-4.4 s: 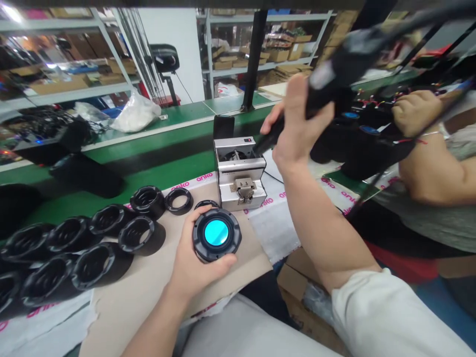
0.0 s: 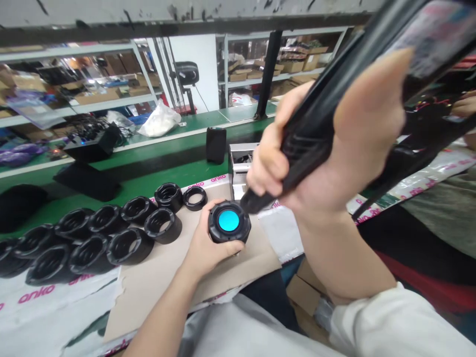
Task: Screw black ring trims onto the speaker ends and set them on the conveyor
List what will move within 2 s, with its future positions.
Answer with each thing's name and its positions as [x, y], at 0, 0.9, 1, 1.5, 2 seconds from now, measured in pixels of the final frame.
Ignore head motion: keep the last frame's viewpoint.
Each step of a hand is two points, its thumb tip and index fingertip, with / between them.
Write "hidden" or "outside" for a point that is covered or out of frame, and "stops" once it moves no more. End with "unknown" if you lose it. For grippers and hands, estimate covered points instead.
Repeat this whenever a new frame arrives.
black electric screwdriver: [335, 104] [280, 143] [280, 143] [278, 144] [277, 144]

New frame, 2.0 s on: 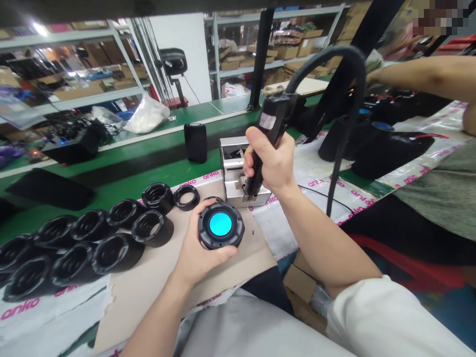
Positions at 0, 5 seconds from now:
left hand: [239, 246]/[214, 203] [15, 140]/outside

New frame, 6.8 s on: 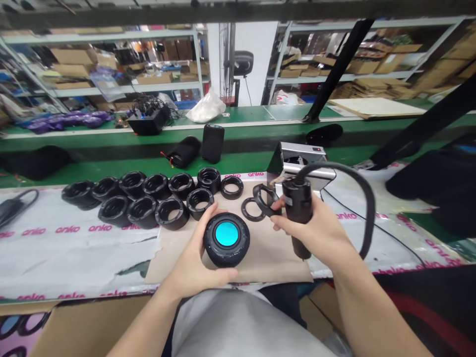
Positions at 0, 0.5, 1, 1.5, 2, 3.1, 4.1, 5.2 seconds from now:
black electric screwdriver: [299, 213] [291, 221] [268, 221] [289, 227] [313, 259] [279, 234] [285, 241] [277, 233]
black cylindrical speaker with blue end: [226, 240] [230, 247] [230, 247] [244, 258] [244, 251] [242, 244] [246, 246] [239, 247]
black ring trim: [266, 199] [258, 207] [243, 211] [262, 213] [256, 235] [243, 240] stops
left hand: [238, 272]/[214, 204] [234, 291]/[229, 206] [257, 283]/[204, 230] [254, 295]/[238, 212] [247, 286]/[251, 213] [241, 280]/[239, 196] [240, 284]/[247, 213] [260, 264]/[238, 215]
right hand: [269, 214]/[277, 201] [262, 222]/[270, 208] [246, 221]/[253, 211] [263, 225]/[270, 215] [276, 260]/[277, 240] [252, 262]/[247, 214] [252, 268]/[251, 223] [253, 265]/[254, 215]

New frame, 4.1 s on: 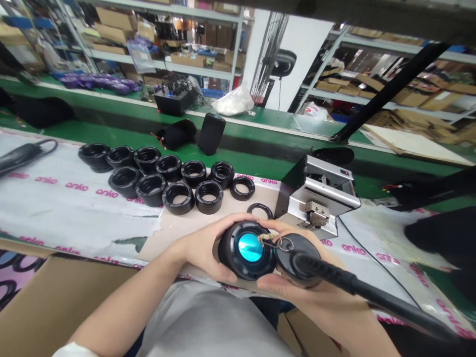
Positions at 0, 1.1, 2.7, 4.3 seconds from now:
black electric screwdriver: [296, 260] [284, 247] outside hidden
black cylindrical speaker with blue end: [245, 250] [246, 250] [284, 239] [281, 239]
black ring trim: [250, 249] [247, 247] [284, 238] [282, 237]
left hand: [234, 288]/[258, 219] [261, 274]/[249, 218] [298, 264]/[287, 213] [292, 264]/[285, 212]

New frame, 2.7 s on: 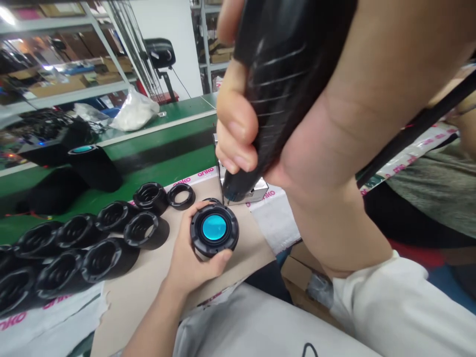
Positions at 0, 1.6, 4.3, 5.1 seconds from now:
black electric screwdriver: [279, 79] [307, 75] hidden [311, 105]

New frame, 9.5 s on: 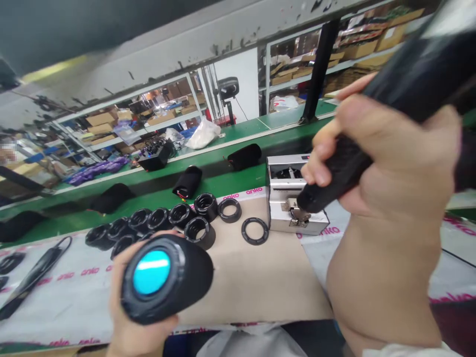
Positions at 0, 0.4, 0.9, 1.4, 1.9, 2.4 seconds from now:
black electric screwdriver: [387, 114] [271, 228] [250, 229] [256, 227] [255, 248] [254, 244]
black cylindrical speaker with blue end: [165, 277] [210, 273] [209, 273] [219, 278] [216, 284] [213, 280]
black ring trim: [255, 231] [255, 231] [247, 232] [238, 233] [232, 243] [230, 236]
left hand: [196, 300]/[163, 244] [228, 291]/[196, 248] [221, 298]/[196, 245] [221, 322]/[213, 247] [236, 312]/[209, 250] [229, 315]/[211, 243]
right hand: [336, 106]/[343, 102] [257, 235]/[257, 219] [256, 241]/[253, 227] [244, 247]/[245, 228] [236, 263]/[241, 245] [229, 253]/[242, 240]

